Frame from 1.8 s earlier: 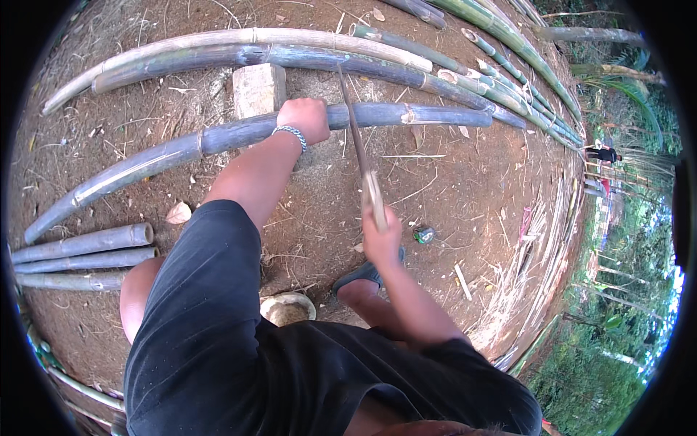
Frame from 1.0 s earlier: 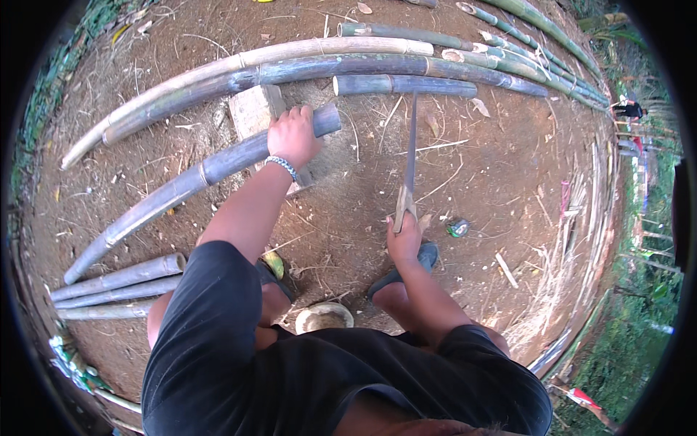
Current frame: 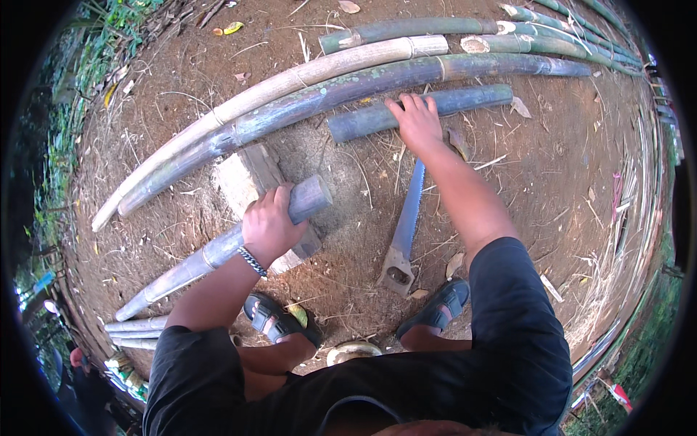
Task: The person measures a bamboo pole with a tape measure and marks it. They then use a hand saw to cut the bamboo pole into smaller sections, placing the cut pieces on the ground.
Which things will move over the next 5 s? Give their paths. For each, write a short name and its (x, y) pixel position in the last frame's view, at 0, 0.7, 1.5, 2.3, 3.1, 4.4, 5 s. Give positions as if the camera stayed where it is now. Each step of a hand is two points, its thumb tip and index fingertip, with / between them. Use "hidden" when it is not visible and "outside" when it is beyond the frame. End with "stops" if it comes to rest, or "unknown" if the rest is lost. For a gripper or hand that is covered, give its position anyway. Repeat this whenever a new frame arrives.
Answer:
long dark bamboo section: (221, 250) (168, 301) (172, 361) (146, 362) (150, 322) (157, 325) (144, 333)
short dark bamboo piece: (419, 108) outside stops
left hand: (301, 219)/(290, 189) (305, 225)/(293, 191) (200, 296)/(219, 286) (180, 318)/(195, 312) (199, 274)/(213, 281) (211, 293)/(197, 291) (197, 286)/(183, 282)
right hand: (408, 120)/(389, 99) (326, 167)/(289, 117) (386, 271)/(363, 240) (228, 311)/(208, 288) (404, 285)/(410, 249) (408, 301)/(403, 273) (429, 292)/(449, 288)

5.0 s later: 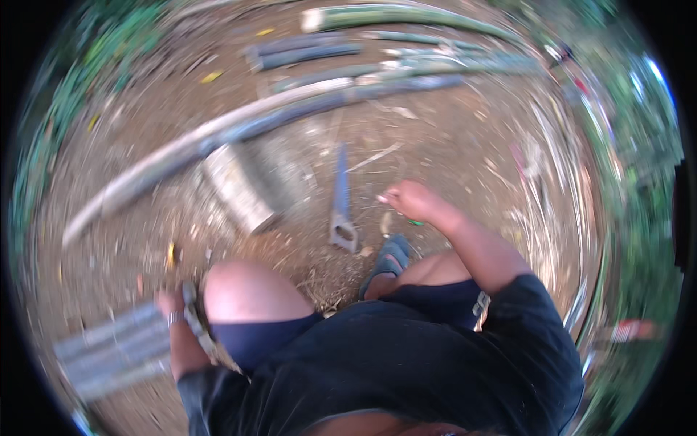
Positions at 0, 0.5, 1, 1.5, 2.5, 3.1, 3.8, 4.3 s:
left hand: (182, 280)/(166, 281) (218, 177)/(206, 156) (456, 206)/(433, 148) (452, 222)/(429, 166) (326, 202)/(315, 175) (325, 199)/(315, 174) (318, 202)/(303, 173) (268, 177)/(245, 155)
right hand: (380, 198)/(393, 204) (395, 190)/(400, 167) (436, 168)/(410, 134) (447, 153)/(401, 146) (436, 141)/(405, 154) (403, 171)/(407, 169) (409, 181)/(406, 160) (404, 217)/(402, 191)

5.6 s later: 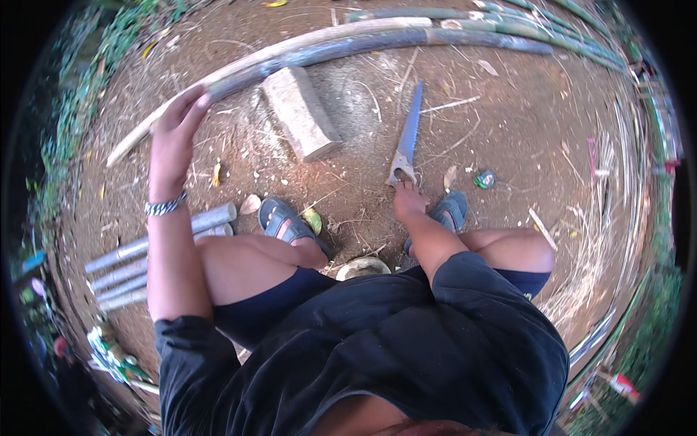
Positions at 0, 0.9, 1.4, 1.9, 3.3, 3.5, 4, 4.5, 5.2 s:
hand saw: (407, 142) (298, 95) (284, 99) (300, 124) stops
left hand: (205, 97)/(201, 89) (224, 110)/(225, 91) (224, 117)/(225, 95) (230, 114)/(233, 94) (311, 125)/(293, 91) (296, 122)/(278, 93) (278, 126)/(271, 104) stops
right hand: (400, 195)/(401, 185) (326, 155)/(318, 141) (309, 147)/(304, 138) (338, 145)/(341, 121) (331, 60)/(328, 35) unknown

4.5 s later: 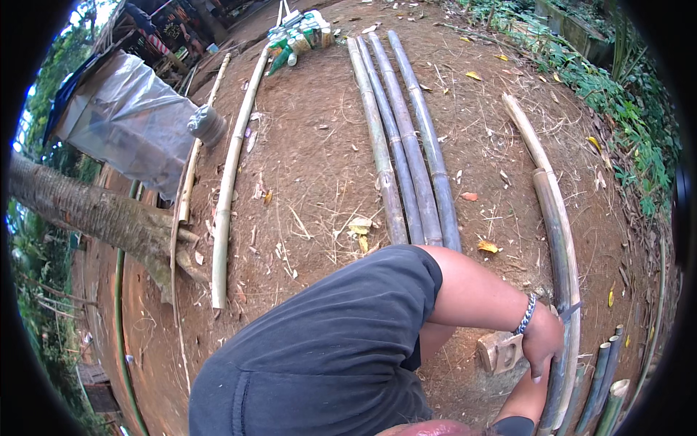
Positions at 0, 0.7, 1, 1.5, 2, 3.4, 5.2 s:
left hand: (532, 385)/(548, 358) (533, 383)/(549, 355) (532, 380)/(551, 353) (534, 377)/(548, 351) (531, 379)/(550, 351) (522, 403)/(541, 379) (522, 404)/(535, 383)

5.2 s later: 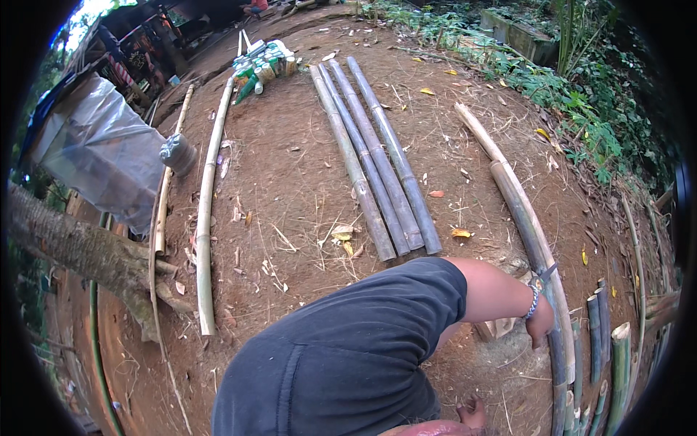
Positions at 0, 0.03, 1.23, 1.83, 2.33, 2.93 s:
left hand: (533, 352)/(537, 334) (533, 352)/(537, 334) (533, 350)/(537, 329) (533, 369)/(537, 350) (534, 369)/(546, 347) (496, 161)/(499, 156)
right hand: (458, 408)/(475, 397) (458, 408)/(475, 396) (457, 408)/(473, 394) (458, 407)/(474, 395) (448, 413)/(466, 405) (441, 417)/(459, 410)

